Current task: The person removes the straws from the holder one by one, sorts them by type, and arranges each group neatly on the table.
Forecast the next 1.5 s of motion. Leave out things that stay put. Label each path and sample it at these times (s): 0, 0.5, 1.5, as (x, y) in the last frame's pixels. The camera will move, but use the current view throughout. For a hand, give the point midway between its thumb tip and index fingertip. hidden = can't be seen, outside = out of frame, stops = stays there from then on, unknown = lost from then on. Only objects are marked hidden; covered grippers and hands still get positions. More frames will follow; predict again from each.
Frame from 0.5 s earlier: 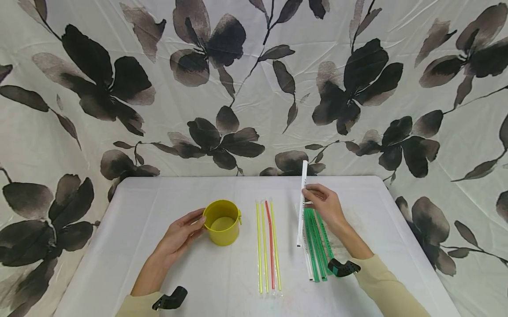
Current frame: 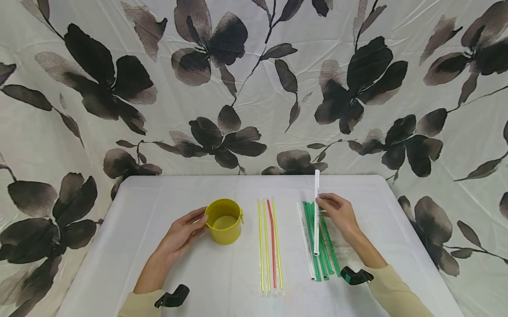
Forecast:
white paper-wrapped straw: (317, 212) (330, 221) (335, 235)
right hand: (310, 197) (321, 205) (324, 219)

